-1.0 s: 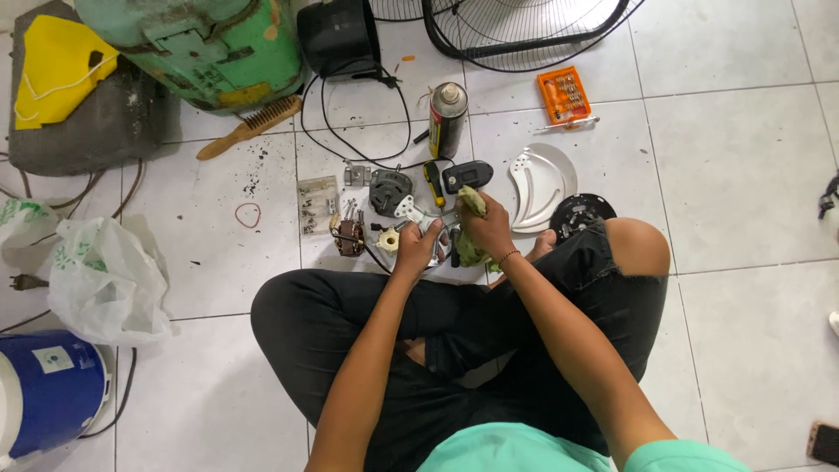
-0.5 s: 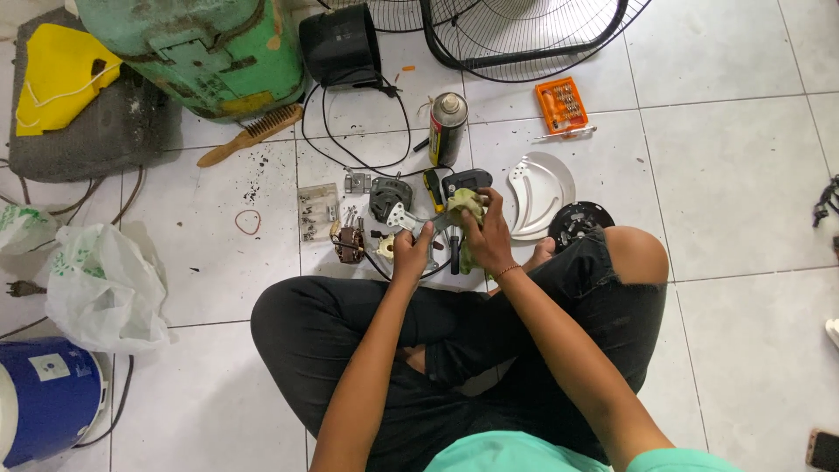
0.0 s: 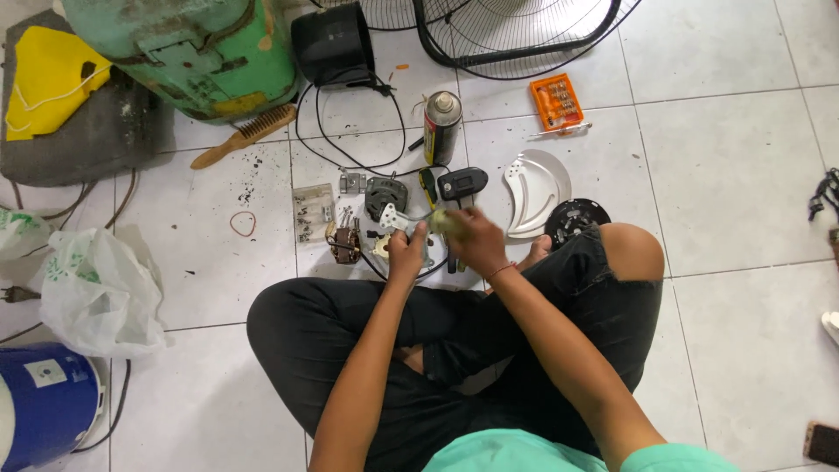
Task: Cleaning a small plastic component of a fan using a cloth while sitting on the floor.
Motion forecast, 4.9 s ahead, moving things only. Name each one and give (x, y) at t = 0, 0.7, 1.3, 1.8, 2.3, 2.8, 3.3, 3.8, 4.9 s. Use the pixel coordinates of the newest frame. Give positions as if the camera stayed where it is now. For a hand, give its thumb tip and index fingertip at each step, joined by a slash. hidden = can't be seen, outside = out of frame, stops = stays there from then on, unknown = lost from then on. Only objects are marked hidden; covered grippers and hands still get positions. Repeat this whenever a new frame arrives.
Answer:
green cloth: (450, 224) (458, 223) (452, 234) (459, 226) (464, 226) (474, 222) (455, 237) (461, 222) (452, 230)
left hand: (421, 224)/(414, 247) (425, 229)/(427, 245) (434, 229)/(430, 248) (435, 228)/(421, 256) (428, 228)/(421, 249) (423, 223)/(411, 244) (432, 230)/(423, 251) stops
right hand: (449, 230)/(446, 212) (456, 228)/(458, 213) (442, 238)/(441, 219) (452, 228)/(450, 208) (453, 222)/(452, 209) (470, 208)/(476, 195) (444, 238)/(441, 225) (457, 218)/(456, 201) (448, 233)/(444, 215)

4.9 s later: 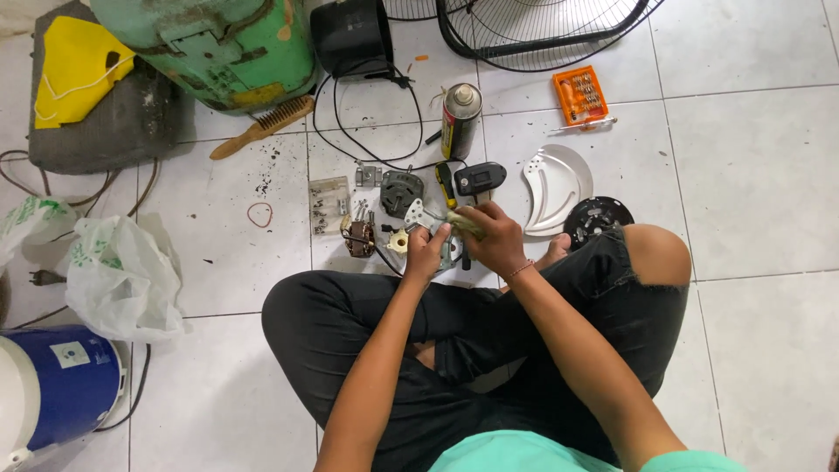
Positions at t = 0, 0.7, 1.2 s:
three-armed silver fan blade hub: (439, 229) (446, 233) (459, 226)
green cloth: (465, 226) (492, 238) (522, 221)
left hand: (444, 228)/(442, 240) (453, 231)/(442, 251) (460, 225)/(439, 221)
right hand: (461, 228)/(458, 210) (497, 223)/(497, 214) (464, 243)/(462, 244)

